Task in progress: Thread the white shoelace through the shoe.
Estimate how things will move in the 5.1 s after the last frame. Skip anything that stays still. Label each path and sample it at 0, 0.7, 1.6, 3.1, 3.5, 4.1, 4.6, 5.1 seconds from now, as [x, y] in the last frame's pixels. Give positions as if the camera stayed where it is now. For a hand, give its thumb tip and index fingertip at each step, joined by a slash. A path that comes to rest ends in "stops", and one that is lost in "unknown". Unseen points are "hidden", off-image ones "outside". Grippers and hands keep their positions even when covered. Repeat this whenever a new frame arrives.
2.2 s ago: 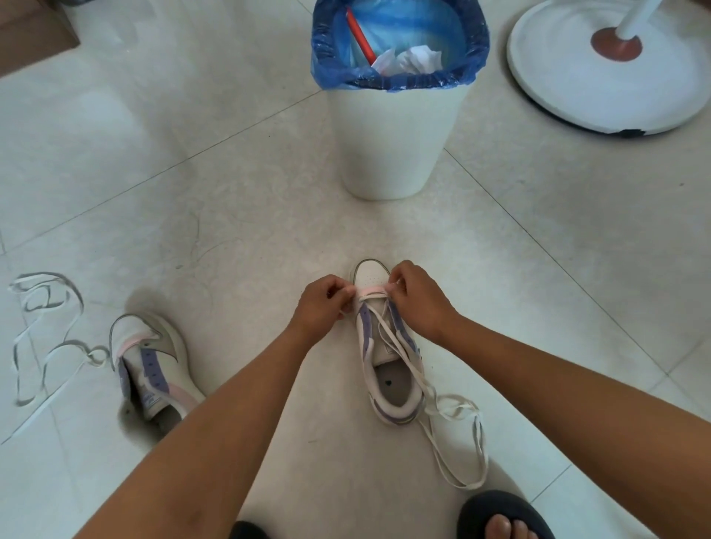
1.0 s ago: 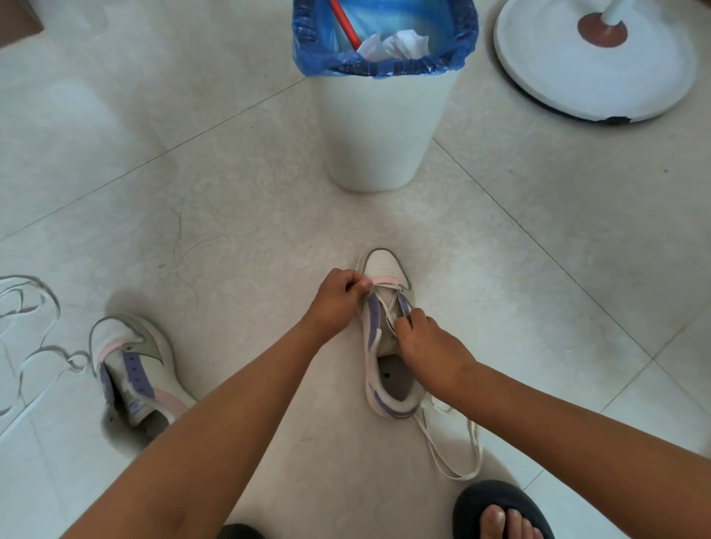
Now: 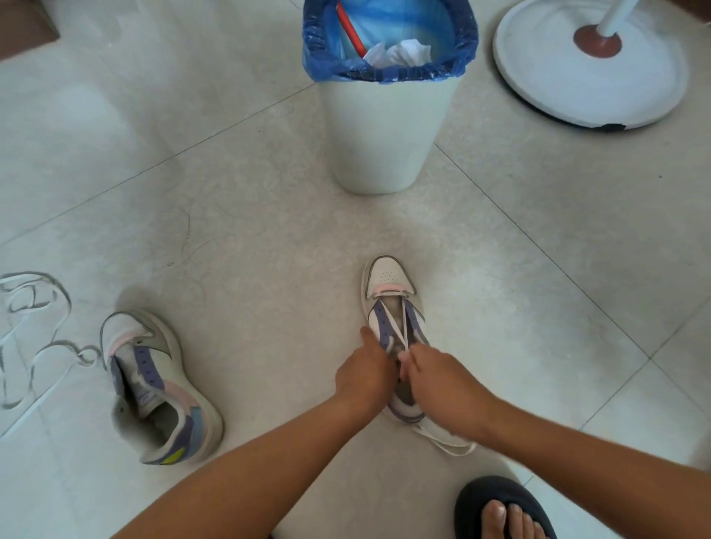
white and purple sneaker: [396, 337] [343, 294] [360, 345] stops
white shoelace: [404, 353] [435, 320] [378, 317] [359, 300] [351, 306] [346, 307] [326, 307] [308, 321]
left hand: [390, 351]/[369, 332] [327, 281]/[314, 286] [353, 273]/[369, 303] [281, 332]/[270, 336] [334, 297]/[315, 317] [331, 308]/[325, 333] [319, 306]/[320, 321] [306, 321]/[307, 337]
right hand: [398, 352]/[404, 376] [410, 284]/[392, 290] [393, 334]/[392, 370] [424, 292]/[427, 309] [359, 299]/[370, 300] [352, 305]/[364, 303] [338, 296]/[344, 298] [328, 311]/[322, 308]

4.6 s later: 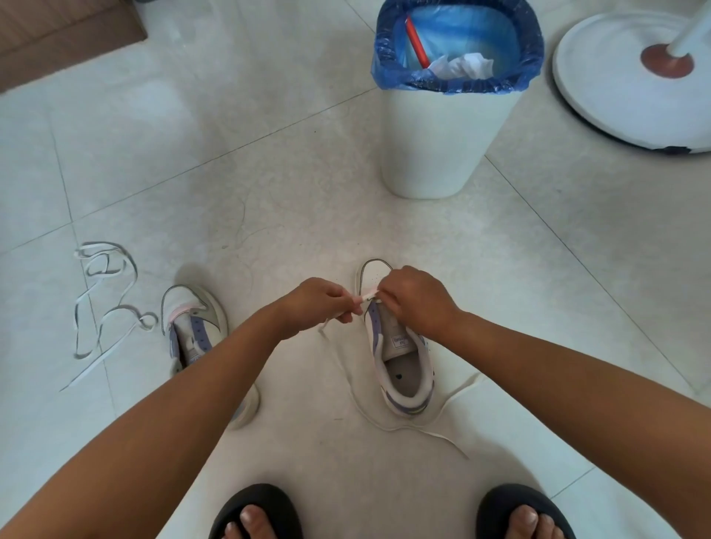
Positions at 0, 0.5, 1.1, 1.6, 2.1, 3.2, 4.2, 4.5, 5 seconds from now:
white and purple sneaker: [396, 339] [396, 339] [396, 339] [396, 339] [396, 339] [394, 337] [373, 324] stops
white shoelace: [367, 300] [350, 310] [371, 292] [396, 278] [336, 305] [358, 305] [388, 314] [427, 328] [355, 288]
left hand: [361, 297]/[361, 311] [350, 310]/[349, 324] [366, 274]/[370, 291] [328, 303]/[328, 325] [330, 306]/[335, 323] [362, 309]/[361, 309] [357, 332]/[349, 342] [350, 331]/[343, 342] [354, 330]/[345, 338]
right hand: [379, 291]/[383, 294] [369, 304]/[364, 301] [376, 277]/[375, 278] [427, 242]/[422, 247] [341, 290]/[334, 286] [387, 312]/[383, 313] [423, 323]/[425, 328] [575, 388]/[566, 392] [369, 291]/[358, 283]

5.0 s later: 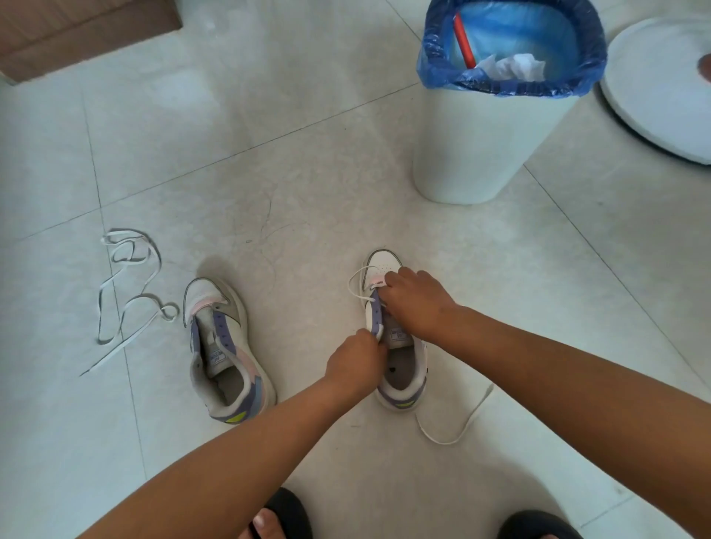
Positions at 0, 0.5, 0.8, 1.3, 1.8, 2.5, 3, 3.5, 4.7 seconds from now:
white and purple sneaker: [394, 331] [393, 326] [390, 326] [387, 332] [377, 339] [372, 343] stops
white shoelace: [380, 292] [435, 359] [421, 360] [415, 339] [427, 331] [448, 323] [428, 276] [472, 304] [433, 256]
left hand: [376, 336]/[366, 342] [373, 331]/[365, 341] [372, 335]/[366, 346] [370, 340]/[361, 351] [354, 345]/[349, 359] [412, 265]/[400, 293] [329, 254]/[329, 277] [504, 274]/[494, 298] [399, 225]/[390, 249]
right hand: [395, 297]/[384, 287] [465, 394]/[466, 396] [433, 317]/[429, 306] [401, 292]/[397, 288] [418, 295]/[415, 309] [442, 282]/[446, 306] [538, 277]/[559, 302] [494, 274]/[504, 302] [535, 302]/[534, 313]

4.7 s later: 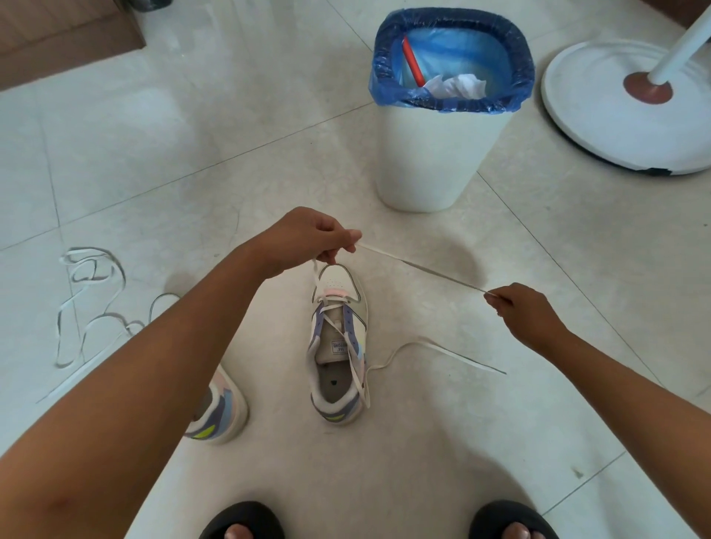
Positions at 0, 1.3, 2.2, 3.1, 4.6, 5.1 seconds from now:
white and purple sneaker: [337, 345] [332, 341] [333, 343] [329, 360] [367, 330] [374, 329]
white shoelace: [394, 261] [347, 302] [349, 311] [333, 336] [337, 366] [385, 299]
left hand: [358, 233]/[349, 255] [333, 311]/[336, 314] [336, 311]/[330, 313] [311, 424]/[311, 424] [247, 484]/[225, 490] [372, 313]/[366, 302]
right hand: [492, 301]/[493, 311] [350, 307]/[349, 293] [338, 326]/[356, 311] [349, 289]/[360, 299] [382, 320]/[395, 318] [378, 325]/[398, 319]

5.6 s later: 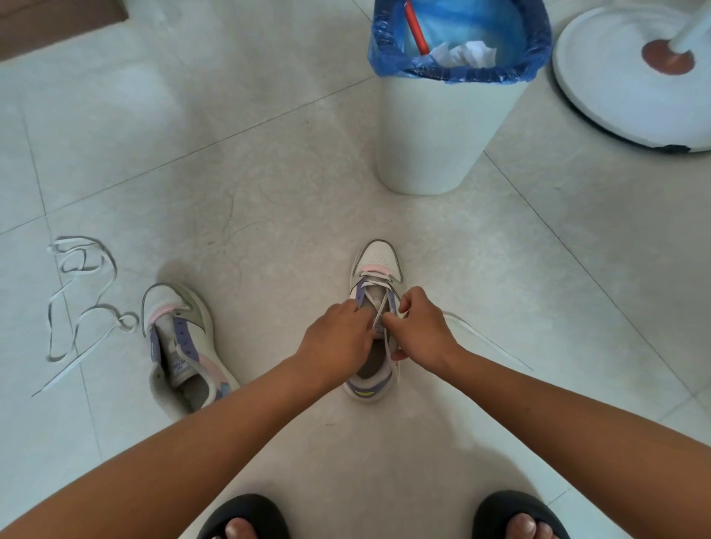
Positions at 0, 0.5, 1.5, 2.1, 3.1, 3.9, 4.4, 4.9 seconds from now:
white and purple sneaker: [374, 320] [373, 322] [367, 341] stops
white shoelace: [383, 306] [380, 300] [373, 301] [372, 310] [367, 302] [358, 303] [359, 303] [351, 306]
left hand: [374, 317]/[368, 315] [370, 325]/[366, 334] [337, 294]/[339, 322] [322, 325]/[327, 346] [212, 236]/[221, 253] [66, 212]/[83, 207] [198, 250]/[216, 262] [325, 307]/[323, 306]
right hand: [383, 311]/[398, 310] [382, 288]/[390, 277] [409, 307]/[404, 322] [430, 360]/[436, 373] [495, 280]/[503, 299] [494, 301]/[499, 320] [467, 300]/[466, 306] [376, 318]/[371, 321]

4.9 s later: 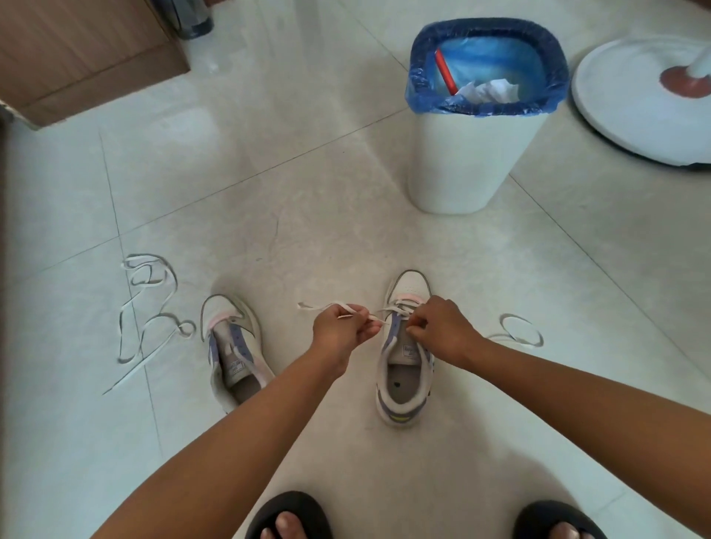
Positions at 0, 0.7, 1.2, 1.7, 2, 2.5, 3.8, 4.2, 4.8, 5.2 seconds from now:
white and purple sneaker: [405, 348] [405, 347] [405, 347] [406, 345] [405, 344] [401, 332] [393, 322] [399, 322] [397, 326] [399, 330]
white shoelace: [389, 315] [390, 311] [390, 312] [389, 309] [381, 313] [388, 302] [386, 289] [408, 327] [405, 313] [411, 309]
left hand: [365, 315]/[363, 314] [382, 315]/[379, 311] [387, 317]/[380, 310] [387, 319]/[384, 318] [399, 350]/[381, 329] [384, 342]/[373, 345] [376, 330]/[364, 336] [379, 331]/[367, 337] [394, 295]/[393, 295] [399, 299]/[394, 298]
right hand: [412, 326]/[407, 329] [399, 325]/[398, 326] [398, 325]/[397, 324] [399, 323]/[397, 325] [398, 321]/[398, 327] [402, 312]/[405, 307] [387, 311]/[383, 292] [425, 390]/[430, 393] [407, 302]/[419, 312] [416, 307]/[424, 321]

